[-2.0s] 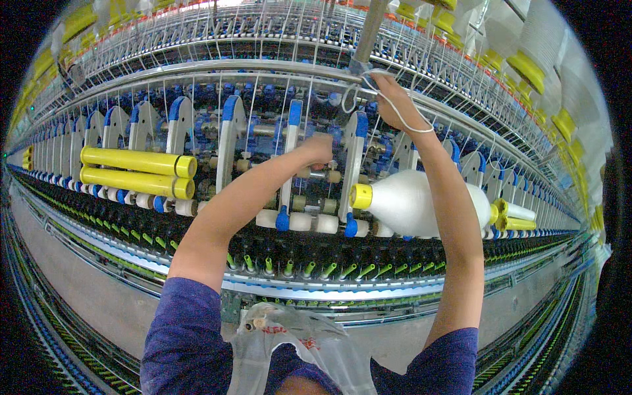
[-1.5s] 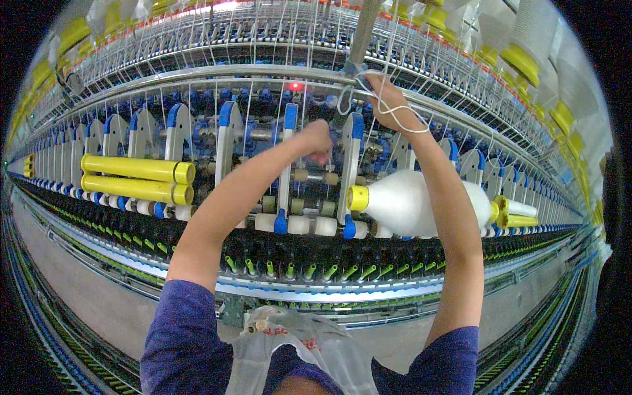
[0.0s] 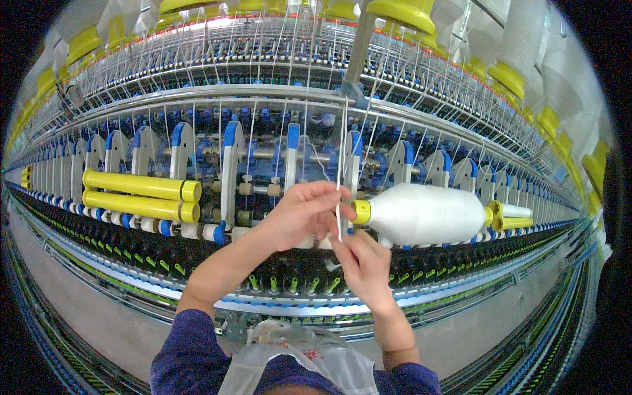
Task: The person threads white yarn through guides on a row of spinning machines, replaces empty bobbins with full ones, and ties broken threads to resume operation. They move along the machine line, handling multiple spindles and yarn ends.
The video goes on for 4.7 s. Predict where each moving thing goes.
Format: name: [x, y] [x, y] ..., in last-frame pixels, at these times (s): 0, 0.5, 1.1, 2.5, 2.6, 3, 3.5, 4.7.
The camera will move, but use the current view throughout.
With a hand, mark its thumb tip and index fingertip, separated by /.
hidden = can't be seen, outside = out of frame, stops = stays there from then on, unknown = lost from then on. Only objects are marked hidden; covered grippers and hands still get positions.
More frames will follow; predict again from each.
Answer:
white roving strand: [339, 217] [318, 283] [342, 238] [402, 307] [402, 307] [392, 287] [355, 257] hidden
left hand: [336, 196]/[344, 194] [423, 12]/[413, 11] [337, 171]/[347, 181] [331, 174]/[325, 178] [332, 174]/[325, 178] [315, 216]/[317, 214] [321, 241]/[335, 232] [210, 378]/[213, 376]
right hand: [332, 258]/[335, 240] [306, 363]/[308, 359] [406, 196]/[381, 191] [419, 314]/[396, 314] [417, 313]/[394, 312] [405, 289]/[389, 282] [390, 237]/[365, 237] [182, 206]/[162, 164]

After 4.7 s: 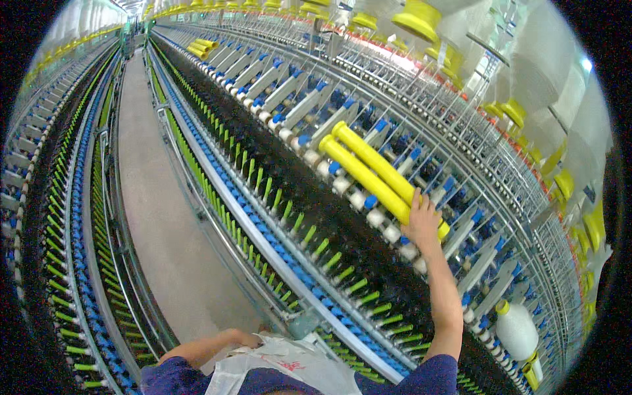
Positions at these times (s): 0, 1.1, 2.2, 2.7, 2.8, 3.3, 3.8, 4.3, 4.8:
full white roving bobbin: [516, 333] [516, 333] [516, 333] [516, 333] [516, 333] [516, 333] [514, 328] [458, 340] [439, 234]
yellow bobbin with leftover roving: hidden [464, 37] [373, 113] [296, 88] stops
left hand: [258, 350]/[259, 348] [349, 110]/[356, 101] [413, 94]/[418, 95] [323, 103]/[328, 96] [321, 94]/[323, 86] [427, 261]/[443, 259] [487, 302]/[493, 296] [516, 299]/[524, 304] [406, 287]/[419, 281]
right hand: [405, 227]/[421, 189] [423, 111]/[432, 109] [330, 164]/[342, 160] [271, 201]/[279, 198] [271, 204]/[279, 201] [307, 281]/[316, 279] [343, 378]/[342, 379] [372, 361]/[395, 365] [364, 297]/[390, 304]

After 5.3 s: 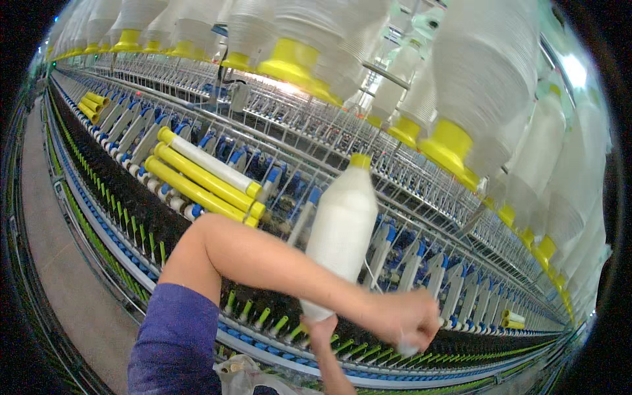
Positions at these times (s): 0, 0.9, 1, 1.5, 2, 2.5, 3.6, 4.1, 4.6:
full white roving bobbin: [341, 235] [401, 81] [391, 85] [383, 85] [383, 85] [383, 85] [383, 85] [383, 85] hidden
white roving strand: [375, 281] [385, 147] [389, 144] [375, 97] [341, 177] [342, 191] [333, 204] [323, 216] [354, 218]
left hand: [423, 339]/[422, 336] [366, 178]/[363, 186] [376, 147]/[375, 154] [381, 115]/[375, 103] [338, 186]/[339, 175] [334, 189]/[337, 190] [331, 216]/[329, 222] [320, 222]/[318, 229] [331, 236]/[327, 239]
right hand: [305, 316]/[318, 305] [384, 111]/[389, 107] [378, 115]/[382, 112] [385, 142]/[386, 142] [336, 164]/[339, 179] [342, 173]/[345, 173] [364, 185]/[365, 182] [326, 204]/[326, 210] [361, 200]/[360, 205]

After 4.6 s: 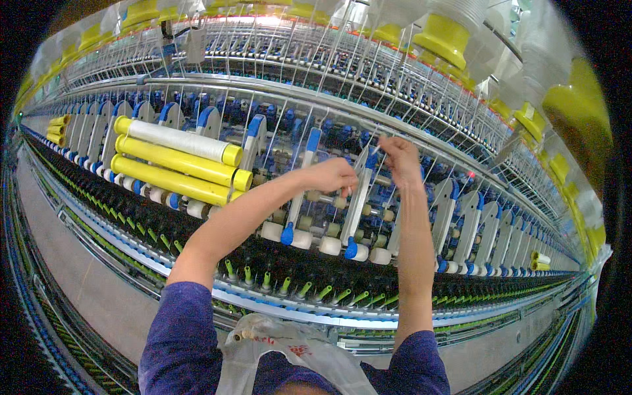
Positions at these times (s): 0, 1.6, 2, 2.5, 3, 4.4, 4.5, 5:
yellow bobbin with leftover roving: [178, 139] [178, 139] [178, 139] [178, 139] [177, 129] [180, 331] [181, 335] [181, 352]
white roving strand: [370, 158] [329, 162] [333, 153] hidden hidden hidden hidden hidden
left hand: [345, 188]/[341, 190] [292, 206]/[287, 201] [251, 294]/[243, 293] [265, 338]/[261, 342] [198, 116]/[177, 130] [129, 269]/[148, 271] [137, 273]/[149, 276] [202, 364]/[204, 362]
right hand: [377, 137]/[377, 144] [322, 188]/[325, 180] [310, 355]/[313, 356] [303, 345]/[307, 344] [309, 343]/[310, 339] [156, 291]/[154, 284] [162, 300]/[159, 294] outside/[247, 391]

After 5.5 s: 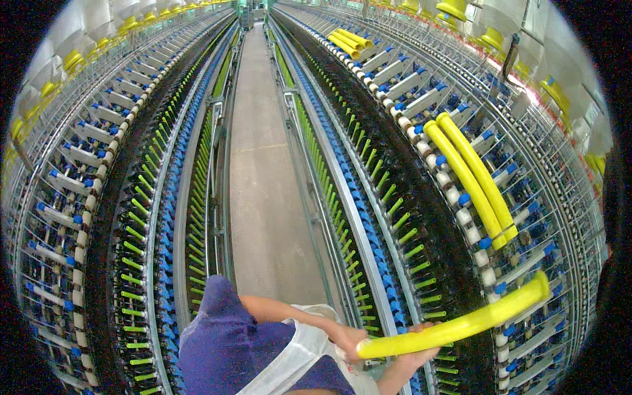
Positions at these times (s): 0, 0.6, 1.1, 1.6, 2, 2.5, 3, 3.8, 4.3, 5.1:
yellow bobbin with leftover roving: [459, 327] [524, 301] [521, 333] stops
left hand: [354, 365]/[362, 357] [306, 334]/[314, 333] [318, 361]/[321, 362] outside unknown
right hand: [444, 329]/[435, 323] [523, 336]/[528, 336] outside/[460, 394] outside unknown

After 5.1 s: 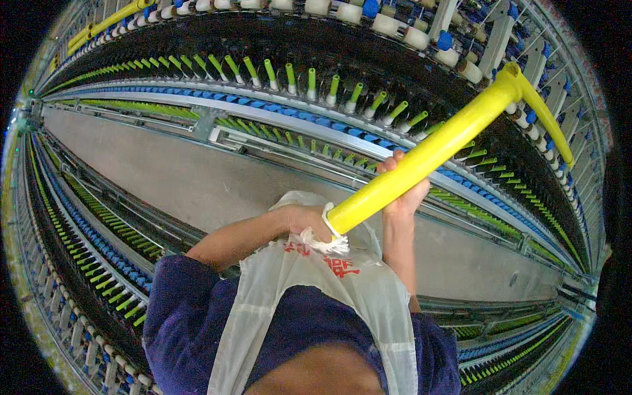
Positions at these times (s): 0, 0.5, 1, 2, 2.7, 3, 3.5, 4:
yellow bobbin with leftover roving: [425, 158] [465, 149] [506, 180] [470, 213] [116, 147] [86, 179] [67, 200] [48, 137]
empty yellow bobbin tube: [548, 120] [548, 120] [548, 120] [542, 142] [112, 156] [89, 169] [68, 190] [44, 130]
left hand: [347, 239]/[349, 231] [374, 224]/[370, 210] [339, 248]/[341, 234] [503, 140]/[508, 120] [139, 168]/[133, 147] [90, 177]/[98, 159] [81, 203]/[84, 195] [56, 141]/[53, 145]
right hand: [429, 157]/[411, 154] [459, 156]/[438, 149] [504, 175]/[494, 164] [474, 175]/[473, 166] [161, 112]/[165, 116] [132, 161]/[139, 161] [82, 149]/[87, 144] [55, 142]/[56, 134]

